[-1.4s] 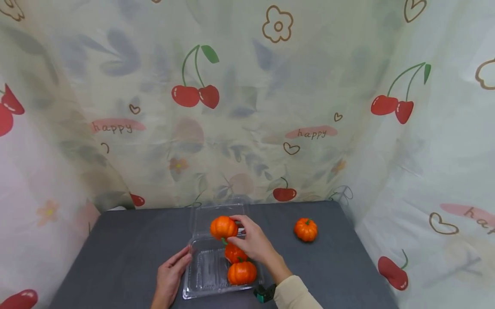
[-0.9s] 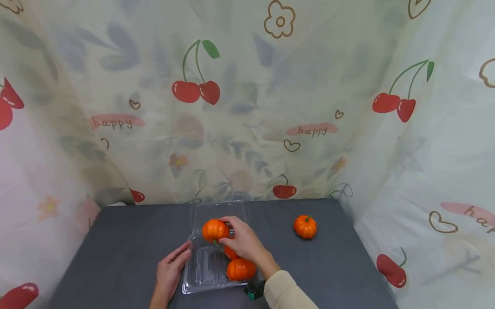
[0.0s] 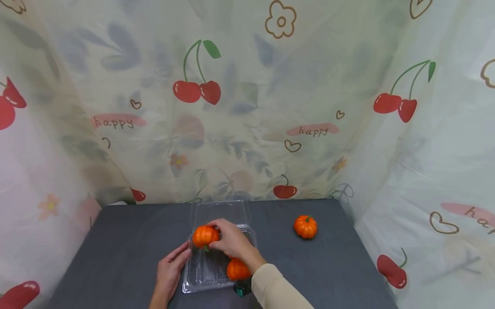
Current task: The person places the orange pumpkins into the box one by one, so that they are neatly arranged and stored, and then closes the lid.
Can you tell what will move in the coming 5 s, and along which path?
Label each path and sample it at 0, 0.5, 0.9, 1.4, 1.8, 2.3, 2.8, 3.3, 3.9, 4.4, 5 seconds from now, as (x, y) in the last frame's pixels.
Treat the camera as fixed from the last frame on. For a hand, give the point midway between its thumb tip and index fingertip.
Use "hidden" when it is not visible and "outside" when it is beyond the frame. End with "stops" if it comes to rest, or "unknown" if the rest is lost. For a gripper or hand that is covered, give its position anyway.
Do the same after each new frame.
small orange pumpkin: (206, 237) (206, 243) (205, 246) (205, 249) (204, 252) (205, 250) stops
right hand: (209, 232) (210, 239) (210, 242) (209, 247) (206, 248) (209, 246) (210, 246) (205, 241) (208, 232) unknown

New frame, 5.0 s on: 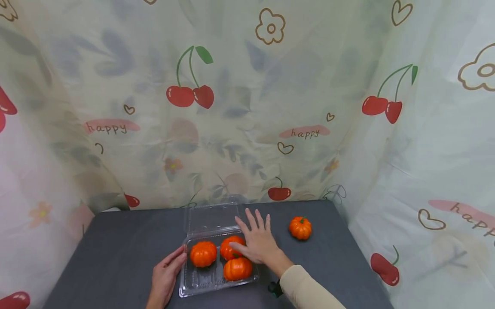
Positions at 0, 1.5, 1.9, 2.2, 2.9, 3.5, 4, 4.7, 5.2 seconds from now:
small orange pumpkin: (300, 227) (300, 227) (300, 227) (300, 227) (297, 228) (293, 233) (288, 230) (279, 227) (272, 225)
right hand: (234, 227) (280, 221) (288, 221) (291, 223) (290, 227) (287, 231) (281, 229) (274, 225) (267, 222)

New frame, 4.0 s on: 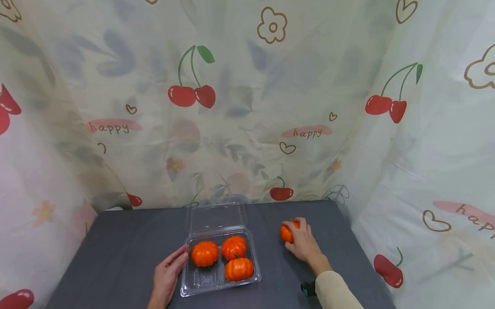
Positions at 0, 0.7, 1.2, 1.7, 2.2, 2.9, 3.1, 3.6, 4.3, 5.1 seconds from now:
small orange pumpkin: (290, 231) (281, 228) (273, 226) (266, 223) (255, 226) (237, 235) (232, 239) (221, 251) (207, 268) (204, 275)
right hand: (283, 230) (275, 225) (269, 223) (261, 219) (252, 222) (236, 229) (231, 232) (219, 244) (208, 262) (205, 265)

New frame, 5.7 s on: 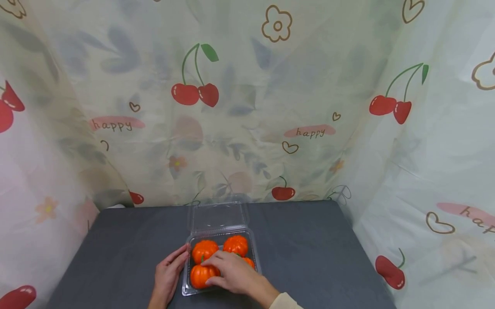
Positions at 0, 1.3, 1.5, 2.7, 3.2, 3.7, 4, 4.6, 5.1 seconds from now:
right hand: (205, 269) (204, 270) (207, 265) (210, 261) (207, 269) (207, 262) (225, 239) (250, 224) (251, 226)

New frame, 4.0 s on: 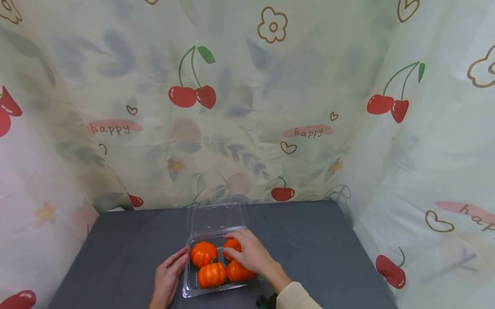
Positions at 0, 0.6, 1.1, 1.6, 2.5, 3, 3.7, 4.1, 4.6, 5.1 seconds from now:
right hand: (225, 241) (250, 225) (250, 227) (249, 225) (250, 225) (251, 222) (250, 226) (252, 228) stops

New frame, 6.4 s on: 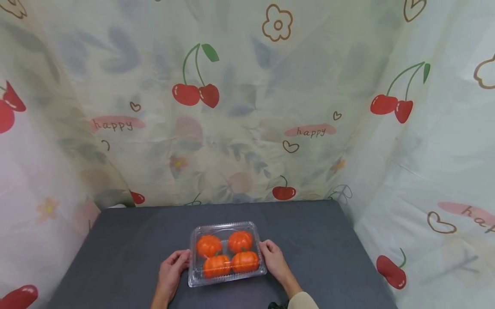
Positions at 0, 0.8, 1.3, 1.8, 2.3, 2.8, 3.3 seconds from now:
small orange pumpkin: (209, 246) (209, 229) stops
small orange pumpkin: (217, 266) (215, 247) stops
clear plastic clamshell box: (226, 253) (225, 236) stops
right hand: (259, 243) (257, 230) (260, 235) (255, 252) stops

